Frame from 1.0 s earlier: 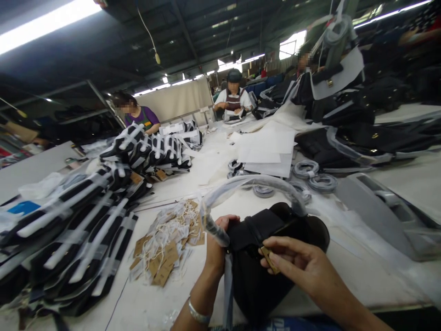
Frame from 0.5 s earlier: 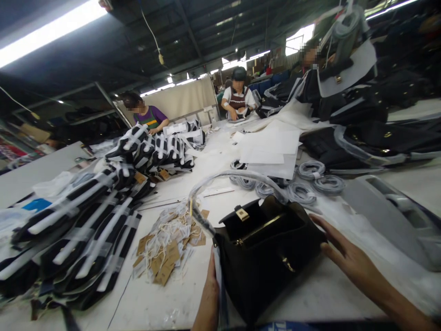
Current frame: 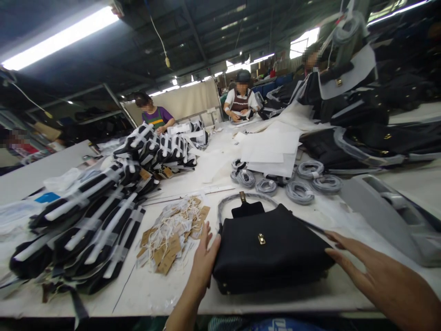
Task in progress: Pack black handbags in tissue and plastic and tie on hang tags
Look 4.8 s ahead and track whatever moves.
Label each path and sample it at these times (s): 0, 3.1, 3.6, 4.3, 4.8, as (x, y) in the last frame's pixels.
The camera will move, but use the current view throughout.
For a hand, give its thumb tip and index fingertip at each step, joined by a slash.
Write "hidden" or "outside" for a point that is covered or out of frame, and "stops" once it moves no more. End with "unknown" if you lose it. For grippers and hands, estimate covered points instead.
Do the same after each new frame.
white tissue sheet: (270, 145) (259, 174) (259, 236) (261, 239) (262, 241)

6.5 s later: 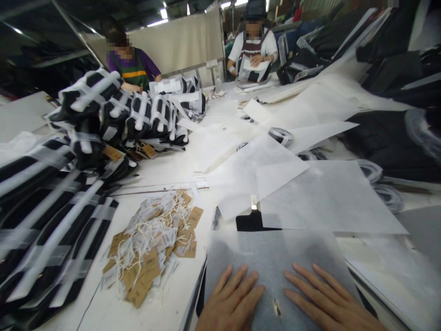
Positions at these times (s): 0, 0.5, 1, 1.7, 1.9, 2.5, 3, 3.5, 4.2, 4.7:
black handbag: (274, 285) (274, 285) (271, 283) (270, 282) (269, 282) (285, 290) (283, 295) (272, 297) (277, 297) (278, 293)
white tissue sheet: (274, 280) (263, 244) (261, 246) (264, 247) (268, 251) outside outside outside outside outside
left hand: (247, 304)/(261, 290) (252, 266)/(246, 244) (252, 253)/(249, 252) (255, 266)/(261, 264) (269, 294)/(266, 260) outside/(277, 287) outside/(278, 288) outside/(279, 299) outside outside
right hand: (309, 328)/(285, 299) (305, 278)/(289, 251) (304, 259)/(285, 251) (293, 254)/(279, 256) (295, 266)/(278, 254) (272, 226)/(268, 217) (263, 236)/(256, 228) (304, 316)/(271, 310) (304, 316)/(270, 305) (289, 316)/(268, 305)

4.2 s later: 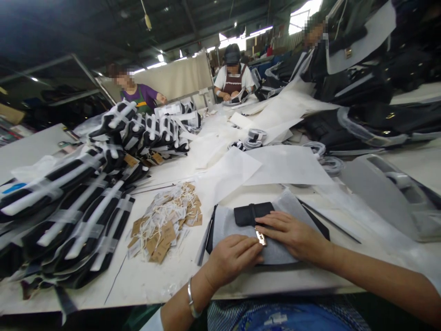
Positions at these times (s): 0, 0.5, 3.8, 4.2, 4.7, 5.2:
white foam strip: hidden hidden hidden (235, 174) (246, 209) (257, 236)
left hand: (260, 259)/(263, 245) (258, 257)/(269, 254) (267, 253)/(268, 247) (263, 264)/(267, 250) (263, 266)/(271, 252) (262, 268)/(269, 254)
right hand: (277, 234)/(255, 230) (268, 236)/(255, 235) (268, 177)/(253, 172) (257, 170)/(244, 163) (273, 210)/(250, 202) (270, 248)/(253, 231)

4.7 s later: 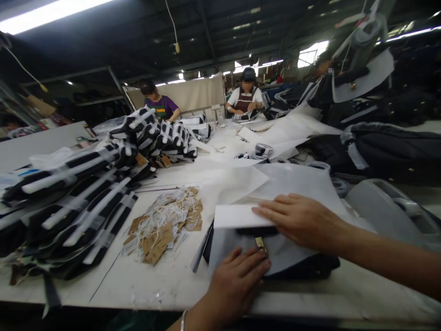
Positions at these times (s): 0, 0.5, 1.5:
white foam strip: (248, 216) (257, 247) (260, 247)
left hand: (261, 280)/(270, 265) (261, 283)/(269, 268) (258, 271)/(274, 254)
right hand: (276, 221)/(253, 210) (270, 262)/(253, 241) (274, 268)/(261, 245)

